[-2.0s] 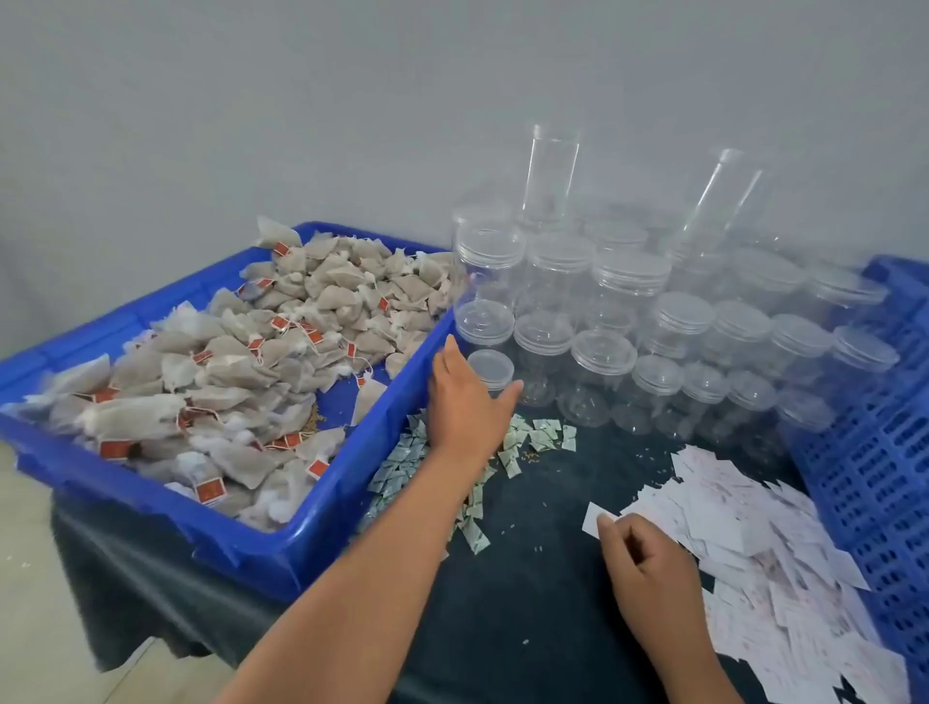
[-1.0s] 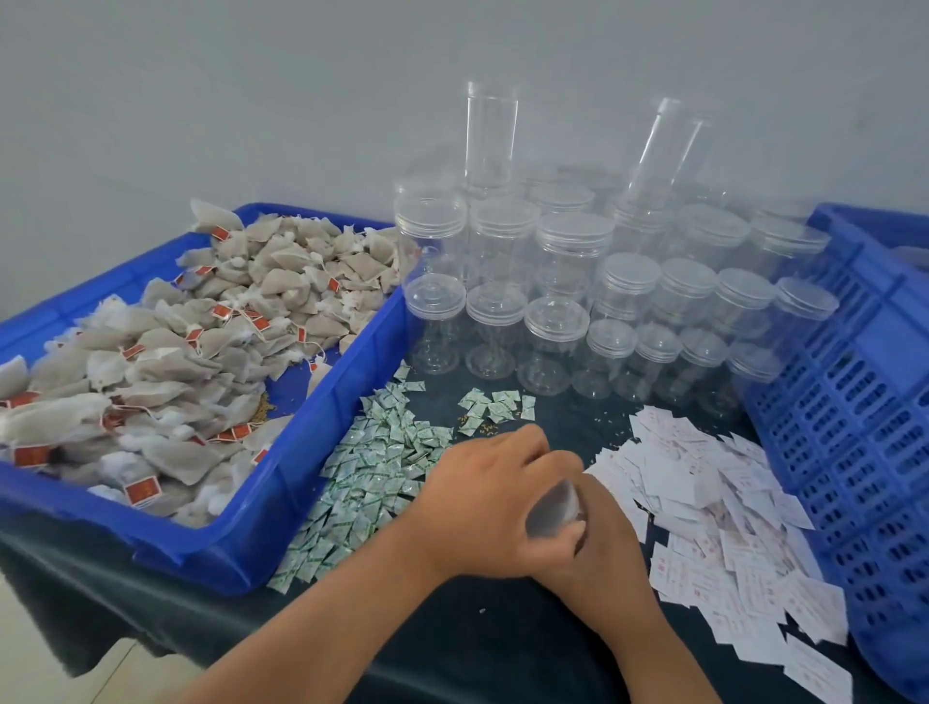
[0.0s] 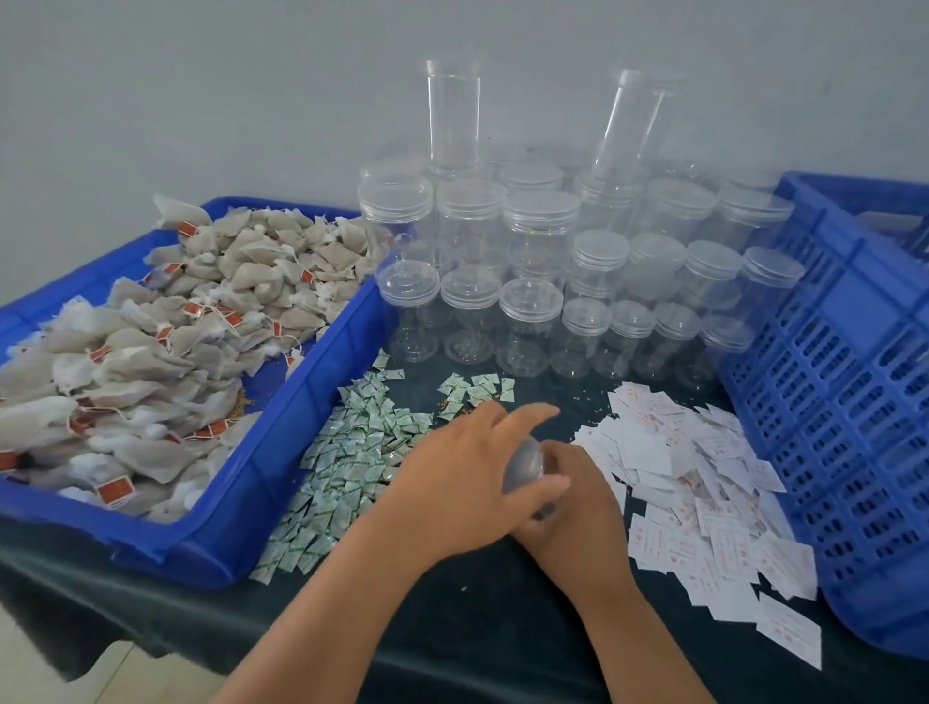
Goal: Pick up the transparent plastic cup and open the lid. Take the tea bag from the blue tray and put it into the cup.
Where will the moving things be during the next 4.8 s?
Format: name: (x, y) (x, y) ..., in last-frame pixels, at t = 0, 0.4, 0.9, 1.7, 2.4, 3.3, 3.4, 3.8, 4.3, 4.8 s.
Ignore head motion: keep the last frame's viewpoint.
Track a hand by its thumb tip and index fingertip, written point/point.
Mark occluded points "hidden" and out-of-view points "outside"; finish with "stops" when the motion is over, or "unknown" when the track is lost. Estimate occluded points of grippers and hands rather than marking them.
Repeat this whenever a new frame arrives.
small clear plastic jar: (541, 489) (573, 455) (562, 458) (557, 460) (559, 461) (552, 460) (552, 459) (549, 459) (549, 462) (539, 473)
small clear jar lid: (523, 466) (457, 393) (467, 411) (479, 435) stops
bunch of tea bags with red tags: hidden hidden hidden hidden (269, 353) (285, 326) (266, 303) (260, 304) (277, 225) (512, 348)
left hand: (562, 473)/(546, 408) (466, 383)/(472, 394) (516, 385)/(494, 358) (313, 315)/(272, 263) (289, 379)/(282, 373) (285, 348)/(268, 341) (274, 317)/(253, 316) (262, 308)/(230, 307) (309, 212)/(278, 218) (536, 340)/(514, 325)
right hand: (506, 502)/(529, 459) (528, 462)/(580, 442) (522, 476)/(560, 444) (504, 493)/(537, 454) (509, 485)/(543, 459) (507, 483)/(545, 451) (507, 483)/(543, 452) (508, 485)/(540, 454) (502, 494)/(533, 458) (496, 501)/(526, 451)

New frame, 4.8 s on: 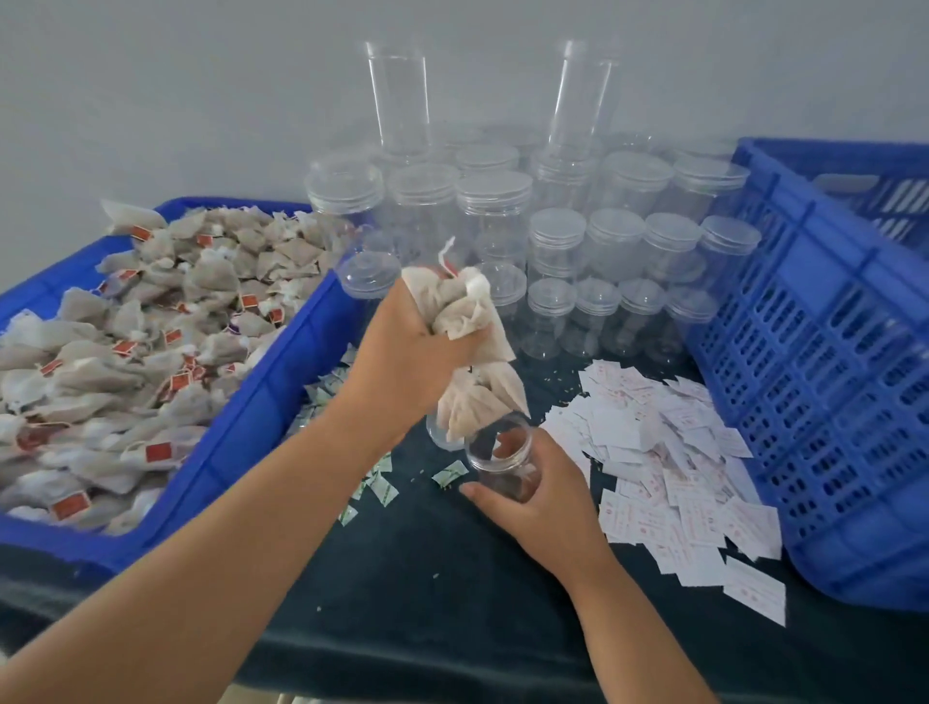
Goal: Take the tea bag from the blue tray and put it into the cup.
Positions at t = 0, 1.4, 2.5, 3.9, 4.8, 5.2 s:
small clear plastic jar: (502, 457) (511, 449) (515, 451) (511, 452) (511, 451) (522, 450)
bunch of tea bags with red tags: (464, 334) (518, 462) (509, 435) (505, 435) (505, 435) (517, 433)
left hand: (487, 324)/(466, 310) (437, 389)/(442, 377) (440, 441)/(421, 393) (172, 393)/(197, 366) (366, 468)/(354, 461) (439, 396)/(441, 370)
right hand: (460, 488)/(489, 436) (470, 477)/(505, 437) (474, 473)/(507, 436) (465, 473)/(500, 440) (474, 474)/(502, 437) (470, 480)/(513, 419)

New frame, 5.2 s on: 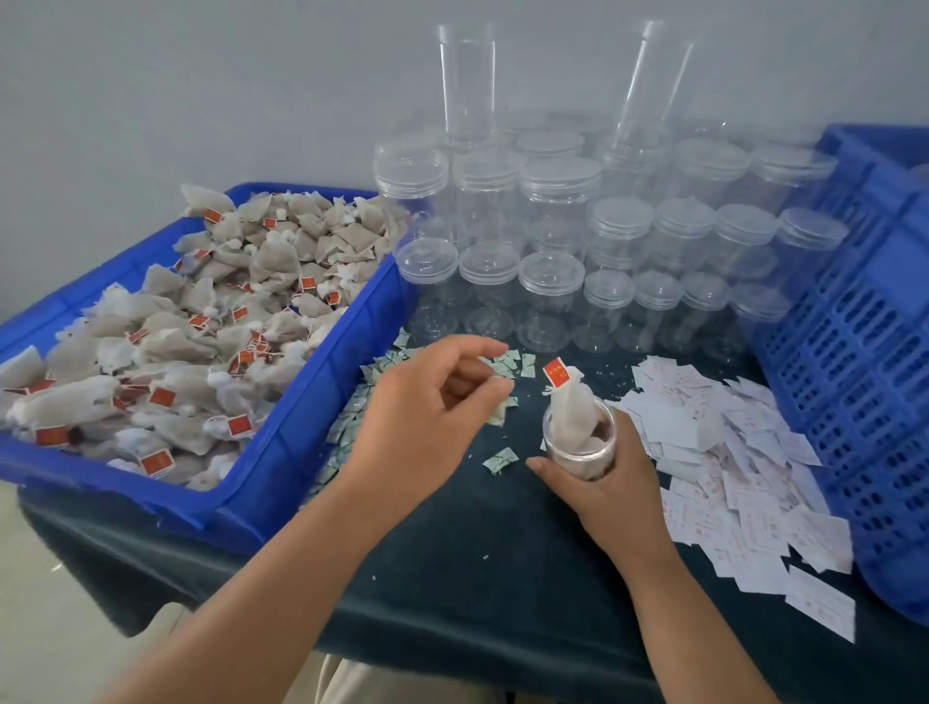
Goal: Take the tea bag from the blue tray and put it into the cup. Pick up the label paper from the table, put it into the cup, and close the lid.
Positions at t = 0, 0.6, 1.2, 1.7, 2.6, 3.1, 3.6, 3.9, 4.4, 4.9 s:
small clear plastic jar: (581, 440) (573, 448) (564, 449) (640, 426) (682, 436) (676, 440) (654, 463) (675, 447) (654, 452) (657, 446)
bunch of tea bags with red tags: (576, 422) (570, 437) (563, 441) (640, 426) (682, 437) (676, 443) (659, 468) (676, 445) (655, 452) (658, 446)
small green sachet: hidden (579, 420) (564, 439) hidden hidden hidden hidden hidden hidden hidden
white paper label: hidden hidden hidden (570, 441) (561, 444) (536, 344) (636, 446) (617, 529) (548, 606) (548, 606)
left hand: (505, 379)/(509, 354) (562, 412)/(564, 381) (554, 410)/(558, 389) (572, 373)/(590, 370) (563, 449)/(568, 423) (520, 331)/(528, 329) (658, 448)/(632, 422) (625, 456)/(615, 433) (286, 376)/(306, 346) (313, 353)/(314, 357)
right hand: (528, 466)/(571, 409) (524, 460)/(561, 422) (522, 466)/(560, 436) (589, 446)/(634, 410) (630, 441)/(673, 424) (622, 450)/(668, 422) (605, 487)/(630, 432) (621, 464)/(653, 427) (592, 462)/(640, 440) (594, 459)/(639, 449)

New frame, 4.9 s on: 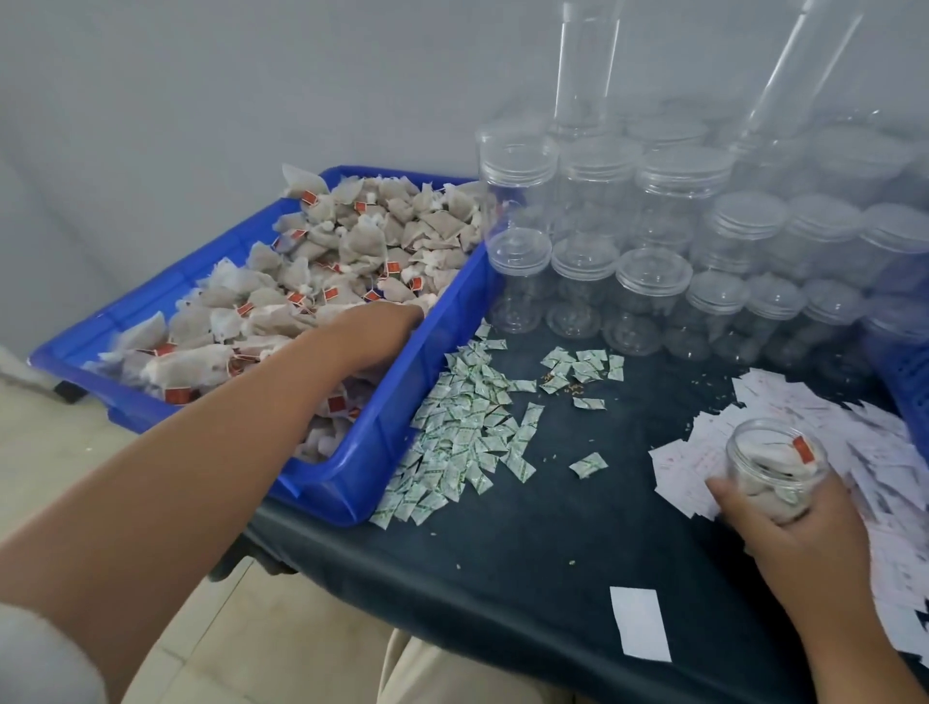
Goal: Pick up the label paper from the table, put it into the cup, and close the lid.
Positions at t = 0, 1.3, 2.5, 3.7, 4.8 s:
small clear plastic jar: (774, 470) (793, 472) (761, 499) (757, 535) hidden
small clear jar lid: hidden (364, 312) (763, 481) (762, 473) hidden
bunch of tea bags with red tags: (775, 470) (795, 471) hidden hidden hidden
left hand: (402, 338)/(403, 342) (380, 320)/(361, 300) (857, 541)/(776, 468) (852, 532)/(785, 388) outside
right hand: (699, 476)/(747, 470) (734, 478)/(766, 458) (702, 496)/(711, 475) (696, 546)/(706, 455) unknown

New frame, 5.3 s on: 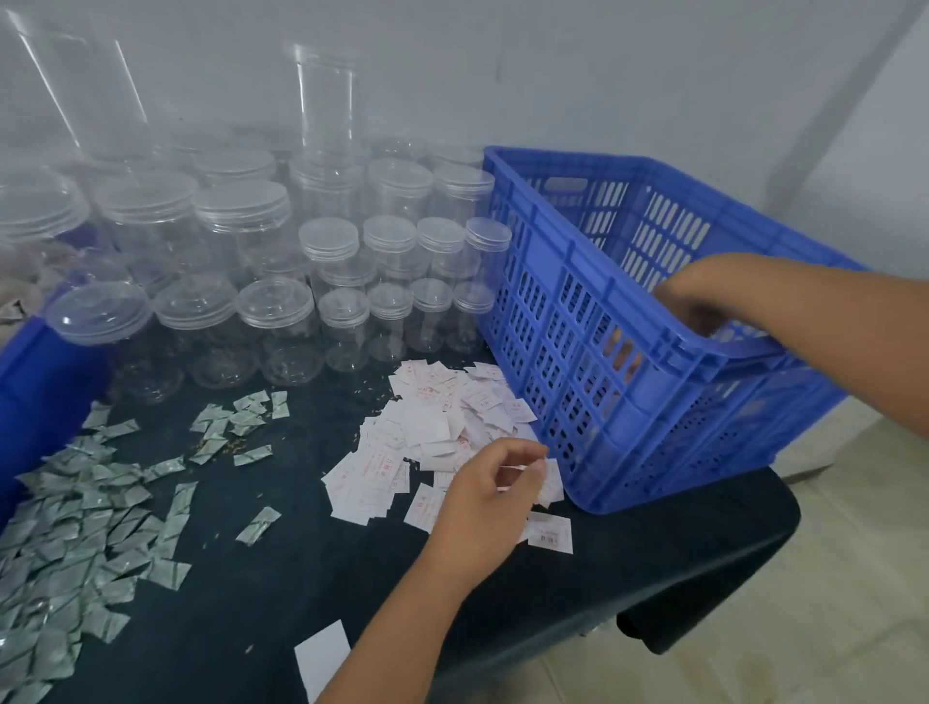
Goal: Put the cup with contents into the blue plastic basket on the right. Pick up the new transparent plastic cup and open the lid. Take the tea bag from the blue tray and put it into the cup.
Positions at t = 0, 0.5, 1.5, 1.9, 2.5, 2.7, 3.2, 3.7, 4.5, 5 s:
taller clear plastic jar: (337, 266) (337, 266) (352, 467) (336, 503) (325, 523) (322, 505) (370, 467) (346, 485) (354, 478) (334, 490)
clear jar lid: (328, 237) (328, 237) (325, 405) (274, 474) (273, 489) (242, 498) (299, 492) (281, 496) stops
bunch of tea bags with red tags: hidden hidden hidden hidden hidden hidden hidden hidden outside (153, 380)
left hand: (536, 459)/(547, 452) (407, 442)/(397, 476) (277, 388)/(322, 377) (314, 457)/(284, 426) (304, 456)/(269, 496) (291, 474)/(268, 484) (305, 464)/(277, 438) outside outside (123, 333)/(158, 352)
right hand: (649, 351)/(658, 361) (383, 306)/(392, 285) (318, 437)/(352, 358) (293, 543)/(337, 444) (301, 547)/(302, 487) (286, 543)/(308, 472) (313, 520)/(358, 456) (288, 558)/(327, 467) (301, 532)/(330, 479) (278, 557)/(311, 483)

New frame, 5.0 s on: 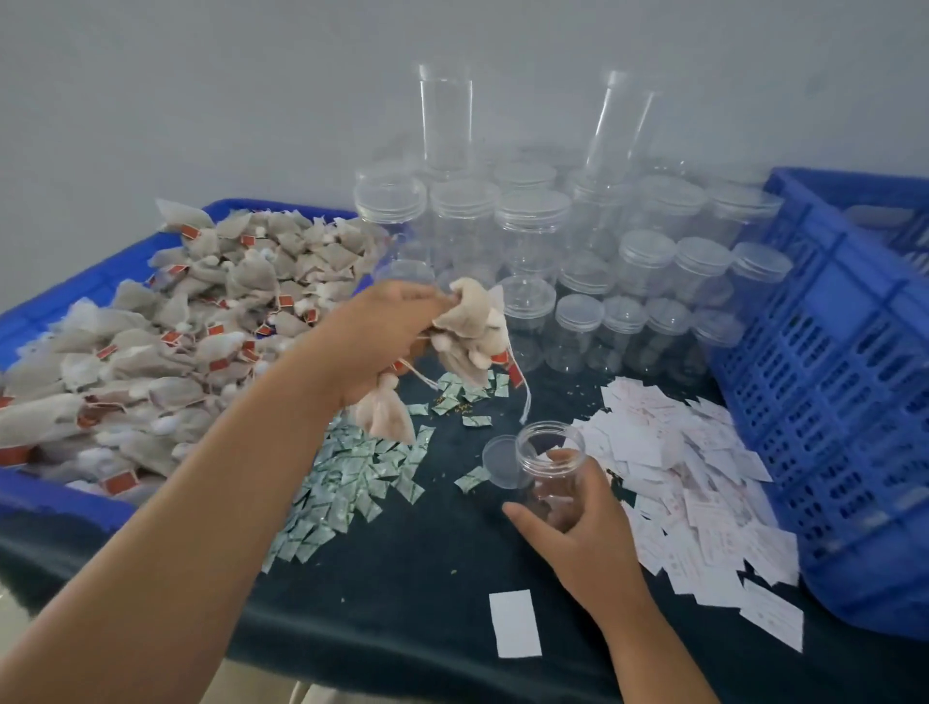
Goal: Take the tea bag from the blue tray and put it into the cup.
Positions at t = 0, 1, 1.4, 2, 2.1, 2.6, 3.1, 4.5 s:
taller clear plastic jar: (552, 473) (536, 485) (538, 492) (532, 489) (527, 492) (535, 490) (538, 489) (542, 497)
bunch of tea bags with red tags: (462, 337) (533, 425) (532, 460) (516, 449) (519, 465) (535, 473) (541, 496) (547, 504)
left hand: (455, 297)/(469, 316) (525, 398)/(536, 414) (521, 440)/(526, 455) (501, 427)/(498, 419) (507, 437)/(517, 443) (526, 445)/(501, 469) (546, 435)/(538, 480) (553, 454)/(522, 504)
right hand: (504, 510)/(538, 459) (496, 516)/(534, 465) (497, 520)/(533, 466) (493, 519)/(530, 466) (491, 524)/(528, 464) (497, 515)/(533, 469) (501, 516)/(532, 473) (503, 519)/(531, 481)

